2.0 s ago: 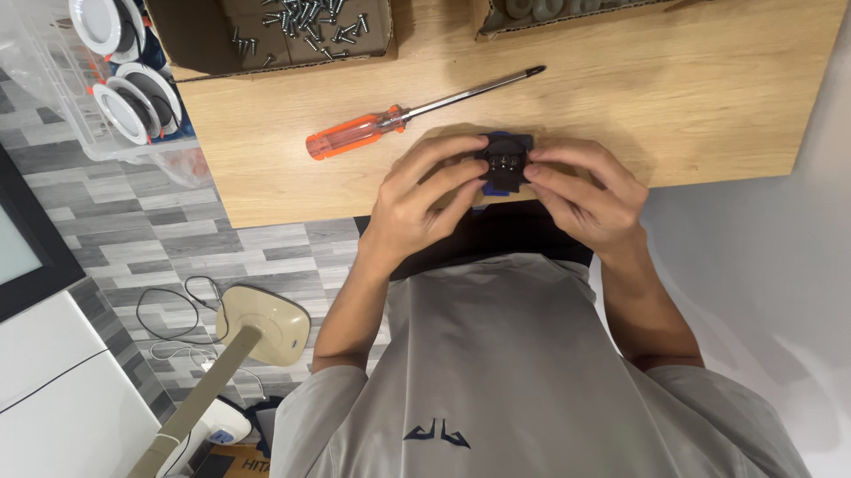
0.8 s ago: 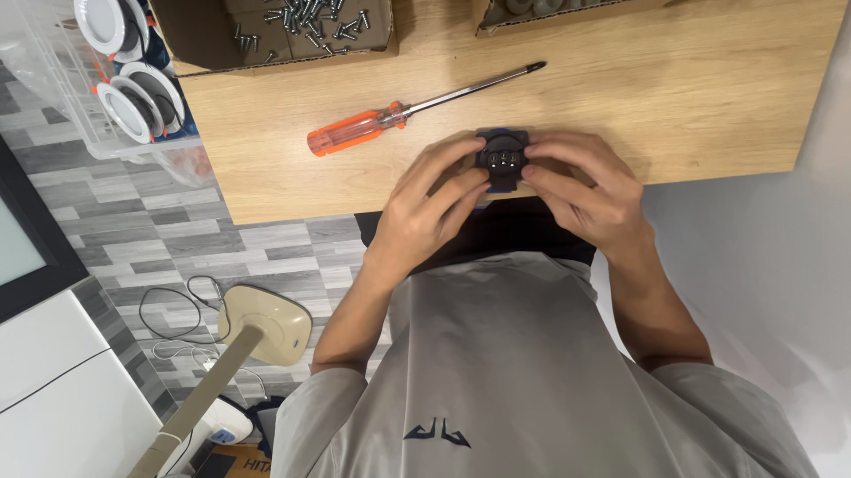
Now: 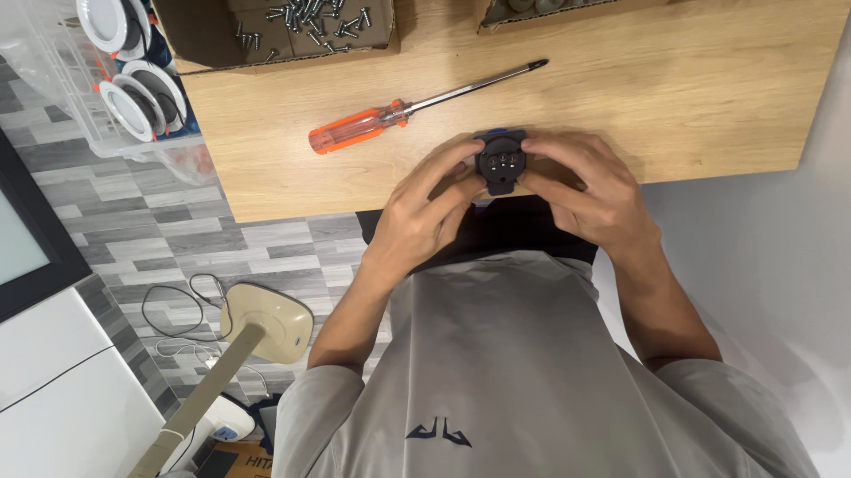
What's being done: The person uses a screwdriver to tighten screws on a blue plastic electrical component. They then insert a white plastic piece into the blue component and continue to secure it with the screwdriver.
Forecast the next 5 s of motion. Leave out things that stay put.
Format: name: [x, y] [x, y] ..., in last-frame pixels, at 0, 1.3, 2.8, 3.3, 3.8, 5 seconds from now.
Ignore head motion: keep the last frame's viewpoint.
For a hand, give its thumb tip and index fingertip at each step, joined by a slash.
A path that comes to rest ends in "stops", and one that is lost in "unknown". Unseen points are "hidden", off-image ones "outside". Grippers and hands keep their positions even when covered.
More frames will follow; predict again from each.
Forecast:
blue socket cover with black terminal block: [501, 159] [498, 164] [480, 155] [454, 168] [439, 196] [503, 177]
white plastic socket housing: hidden hidden hidden [689, 72] [504, 187] [499, 181]
left hand: [479, 180]/[490, 180] [498, 192]/[470, 142] [473, 197]/[479, 117] [439, 197]/[437, 111] [467, 239]/[414, 162] [508, 216]/[502, 160]
right hand: [533, 165]/[516, 178] [519, 141]/[518, 137] unknown

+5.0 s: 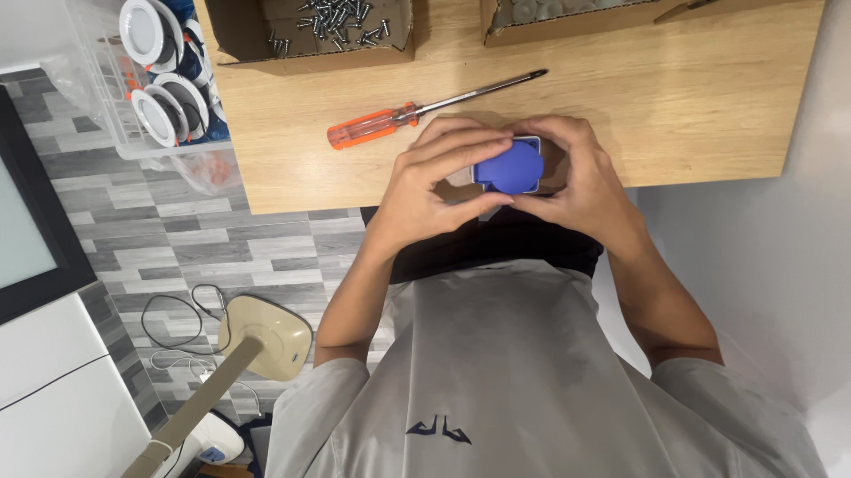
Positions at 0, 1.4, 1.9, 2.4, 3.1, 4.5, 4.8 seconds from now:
blue socket cover with black terminal block: [509, 166] [517, 162] [518, 164] [508, 157] [502, 163] [500, 198] [481, 186]
white plastic socket housing: [505, 170] [499, 174] [504, 179] [489, 171] [484, 178] [507, 162] [498, 156]
small white plastic cable gland: hidden hidden hidden hidden [563, 165] [540, 184] [524, 179]
left hand: [513, 200]/[509, 144] [514, 185]/[529, 146] [538, 204]/[526, 147] [521, 198]/[510, 155] [522, 193]/[504, 150] [532, 216]/[497, 193] [517, 217]/[473, 174]
right hand: [497, 196]/[531, 122] outside unknown

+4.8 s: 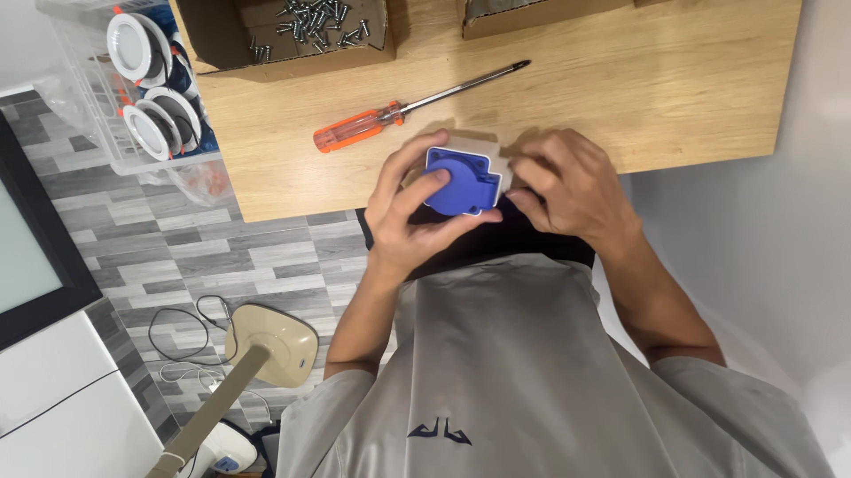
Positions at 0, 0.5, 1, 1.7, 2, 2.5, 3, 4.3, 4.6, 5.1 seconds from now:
blue socket cover with black terminal block: [461, 183] [428, 204] [279, 228] [341, 197] [426, 176] [454, 159] [456, 144] [451, 152] stops
white plastic socket housing: [476, 153] [432, 165] [303, 195] [358, 180] [422, 194] [436, 182] [442, 168] stops
small white plastic cable gland: [507, 174] [471, 177] [336, 199] [380, 189] hidden hidden hidden hidden hidden hidden
orange-handled screwdriver: [404, 109] [404, 109] [395, 109] [474, 66] outside outside outside [588, 118] [588, 120] [627, 106]
small silver screw: hidden hidden hidden hidden hidden hidden outside [369, 152] [375, 154] [405, 159]
left hand: [500, 212]/[451, 172] [457, 221]/[419, 205] [349, 231]/[255, 235] [391, 221]/[320, 192] [459, 206]/[412, 166] [483, 187]/[441, 150] [487, 178]/[445, 133] [371, 156]/[367, 141] [378, 158]/[373, 141] [409, 169]/[401, 160]
right hand: [506, 202]/[513, 165] [471, 196]/[467, 178] [361, 154]/[347, 118] [456, 79]/[494, 36] outside outside outside [672, 134]/[744, 102] [672, 137]/[739, 105] [727, 101]/[738, 62]

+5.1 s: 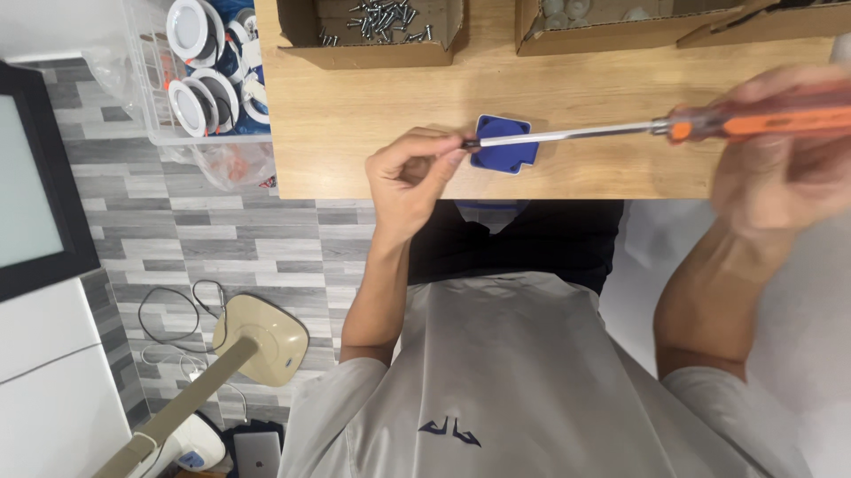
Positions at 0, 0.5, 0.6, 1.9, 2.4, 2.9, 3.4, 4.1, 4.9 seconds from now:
orange-handled screwdriver: [668, 126] [648, 64] [632, 58] [577, 68] [573, 96] [567, 102] [562, 103] [559, 105] [565, 114]
small silver screw: [461, 145] [525, 124] [527, 116] [524, 127] stops
left hand: [461, 156]/[458, 145] [537, 178]/[510, 107] [539, 175]/[510, 100] [536, 173]/[513, 109] stops
right hand: [770, 121]/[782, 88] [760, 67]/[715, 66] [713, 53]/[684, 60] [554, 62]/[612, 70] [583, 104]/[577, 70] [554, 144]/[597, 25] [620, 45]/[682, 84] [581, 123]/[578, 6] [583, 127]/[584, 80]

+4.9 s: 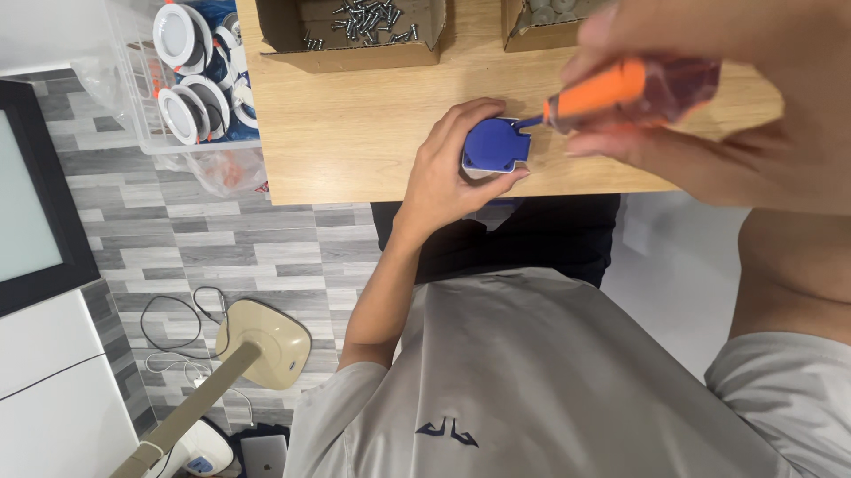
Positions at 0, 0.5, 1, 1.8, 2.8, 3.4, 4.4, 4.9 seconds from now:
right hand: [572, 127]/[571, 80] [588, 142]/[571, 75] [533, 153]/[601, 101] [530, 127]/[568, 51] [501, 124]/[557, 42] [603, 125]/[533, 80] [551, 160]/[544, 63] [608, 94]/[525, 114]

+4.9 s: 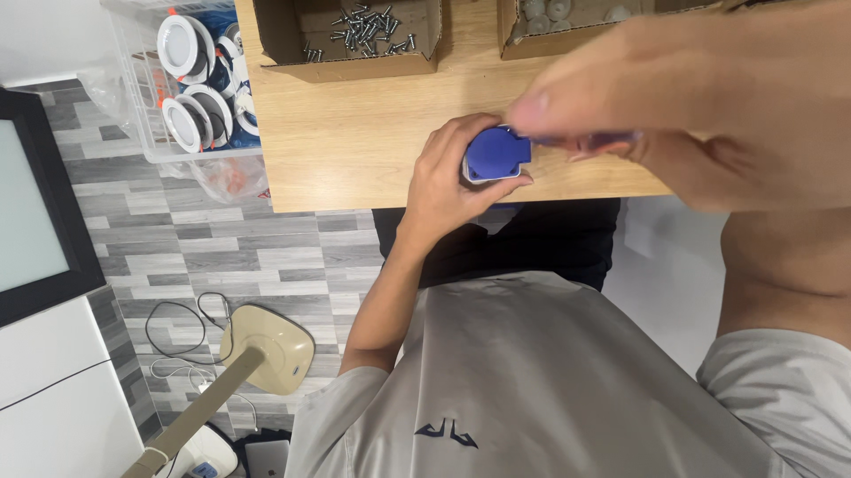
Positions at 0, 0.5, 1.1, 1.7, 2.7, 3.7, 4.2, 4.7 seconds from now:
orange-handled screwdriver: [552, 138] [537, 125] [532, 131] outside [558, 44] [610, 158] [617, 169] hidden
small silver screw: [511, 131] [509, 130] [496, 128] [496, 131] [492, 136] stops
small silver screw: hidden hidden hidden hidden [364, 36] [426, 179] [437, 187] hidden
left hand: [530, 184]/[495, 122] [534, 176]/[492, 128] [530, 161]/[481, 126] [524, 169]/[482, 125] [465, 178]/[428, 120] [426, 184]/[422, 178] [439, 193]/[436, 188] [474, 216]/[465, 168]
right hand: [598, 107]/[518, 126] [576, 138]/[555, 69] [552, 185]/[583, 93] outside [676, 60]/[737, 7] [723, 154]/[762, 124] [725, 176]/[764, 146] unknown

